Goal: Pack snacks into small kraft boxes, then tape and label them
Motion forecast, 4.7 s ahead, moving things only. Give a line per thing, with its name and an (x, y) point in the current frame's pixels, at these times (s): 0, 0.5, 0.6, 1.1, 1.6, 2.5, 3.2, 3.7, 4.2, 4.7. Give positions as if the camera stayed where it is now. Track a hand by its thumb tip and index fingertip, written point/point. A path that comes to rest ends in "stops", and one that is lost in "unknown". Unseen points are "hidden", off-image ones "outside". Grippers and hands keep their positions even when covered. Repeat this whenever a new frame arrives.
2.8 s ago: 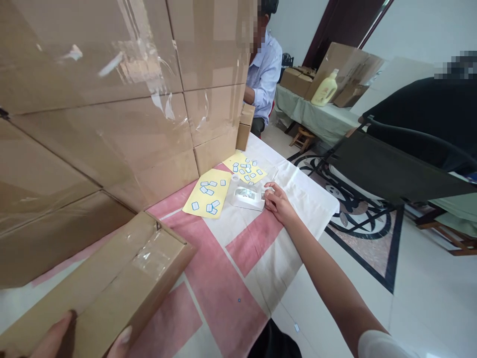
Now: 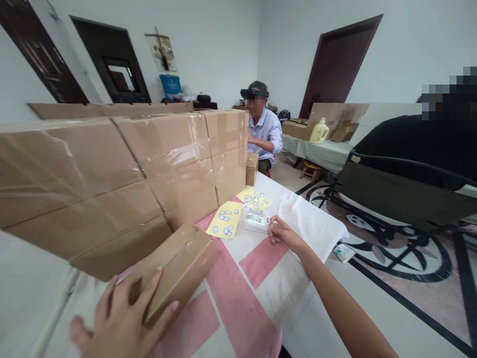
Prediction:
small kraft cardboard box: (168, 273) (198, 286) (199, 283) (187, 287) (171, 319) (194, 301) (191, 302) (194, 314) (183, 315) (189, 311)
strip of clear tape: (269, 223) (195, 236) (189, 241) (170, 252) (171, 264) (155, 263) (184, 280) (189, 289) stops
left hand: (161, 297)/(156, 272) (217, 315)/(198, 278) (221, 313)/(199, 277) (213, 322)/(198, 277) (165, 274)/(172, 269) (123, 281)/(122, 288) (167, 293)/(152, 303) (173, 298)/(165, 314) (164, 285)/(158, 318) (177, 300)/(160, 328)
right hand: (268, 227)/(272, 223) (204, 251)/(196, 238) (200, 256)/(186, 247) (186, 254)/(170, 240) (187, 270)/(169, 255) (180, 276)/(177, 256) (206, 264)/(200, 248) (201, 268)/(195, 253) (196, 270)/(194, 253) (190, 271)/(193, 255)

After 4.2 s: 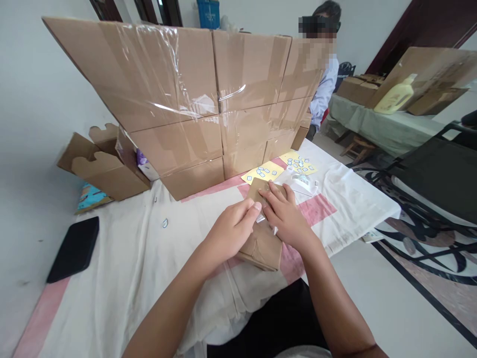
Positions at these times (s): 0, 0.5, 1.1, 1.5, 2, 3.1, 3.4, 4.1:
strip of clear tape: (262, 215) (264, 215) (264, 224) (260, 223) (262, 224) (256, 227) (258, 230) (260, 232)
left hand: (259, 202)/(251, 225) (263, 217)/(251, 232) (266, 225)/(255, 238) (261, 220)/(248, 239) (262, 220)/(242, 237) (254, 221)/(234, 231) (256, 224)/(237, 230) (259, 233)/(240, 231)
right hand: (266, 204)/(258, 192) (266, 203)/(259, 193) (264, 206)/(262, 193) (258, 218)/(261, 192) unknown

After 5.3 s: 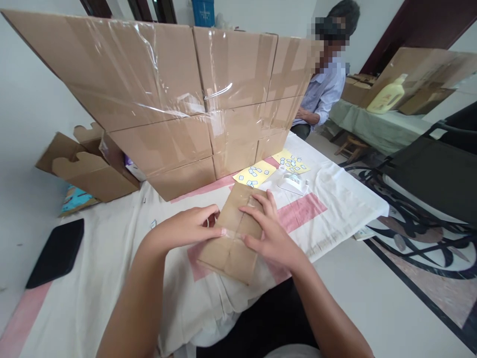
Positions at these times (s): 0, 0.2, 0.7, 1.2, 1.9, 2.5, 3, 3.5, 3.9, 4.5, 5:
small kraft cardboard box: (235, 235) (222, 231) (222, 228) stops
strip of clear tape: (233, 236) (221, 231) (230, 207) (236, 202) stops
left hand: (229, 230)/(218, 229) (215, 218)/(207, 223) (224, 203)/(214, 214) (228, 199)/(216, 207) stops
right hand: (241, 239)/(239, 211) (227, 233)/(232, 206) (272, 183)/(268, 182) (249, 186)/(248, 181) (256, 180)/(253, 181) (259, 179)/(255, 179) (259, 178)/(256, 178) (259, 178)/(256, 178) (258, 179)/(256, 179) (253, 186)/(249, 182) (254, 187)/(253, 186)

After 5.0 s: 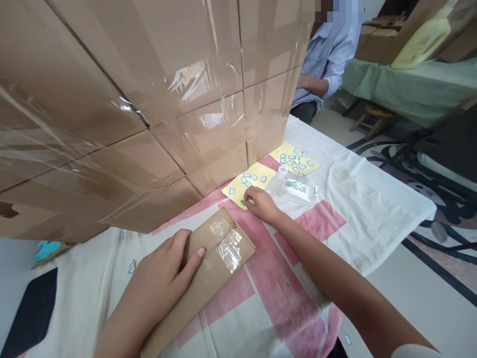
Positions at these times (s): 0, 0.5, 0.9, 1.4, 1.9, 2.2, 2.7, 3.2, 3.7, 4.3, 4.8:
small kraft cardboard box: (198, 276) (199, 274) (200, 273) (199, 274) (198, 273) (199, 274) (196, 270) (165, 287) stops
strip of clear tape: (207, 264) (209, 263) (208, 263) (208, 263) (207, 262) (207, 263) (207, 261) (140, 300) stops
left hand: (203, 246)/(192, 251) (202, 247)/(191, 250) (203, 245)/(191, 250) (203, 246)/(192, 251) (203, 247)/(193, 251) (202, 246)/(192, 251) (199, 248)/(189, 247) (288, 242)/(290, 231) (259, 223)/(256, 214) stops

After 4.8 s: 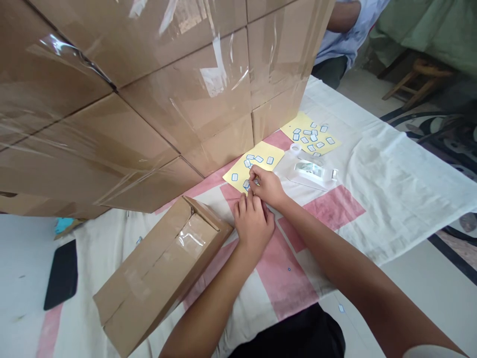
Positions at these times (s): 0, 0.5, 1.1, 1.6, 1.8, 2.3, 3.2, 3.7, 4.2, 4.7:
small blue-bordered white label: (252, 176) (252, 175) (258, 168) (257, 170) (257, 172) (265, 172) (229, 224) (209, 243) stops
left hand: (264, 209)/(260, 199) (264, 208)/(260, 201) (267, 213)/(263, 201) (266, 213)/(261, 198) (266, 213)/(260, 197) (264, 211)/(259, 197) (169, 288)/(154, 253) (177, 292)/(156, 252) stops
right hand: (253, 182)/(253, 181) (253, 182)/(254, 181) (258, 172)/(260, 173) (256, 171)/(261, 174) (254, 176)/(257, 162) (264, 172)/(256, 162) (230, 228)/(221, 207) (209, 253)/(198, 227) (205, 250)/(193, 229) (204, 250)/(193, 227)

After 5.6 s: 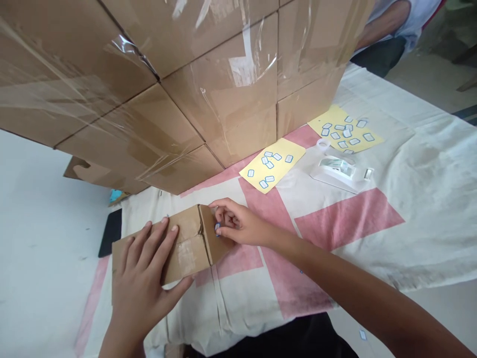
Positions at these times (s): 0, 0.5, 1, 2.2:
right hand: (218, 232)/(208, 210) (217, 232)/(218, 231) (224, 234)/(222, 240) (228, 235)/(217, 229)

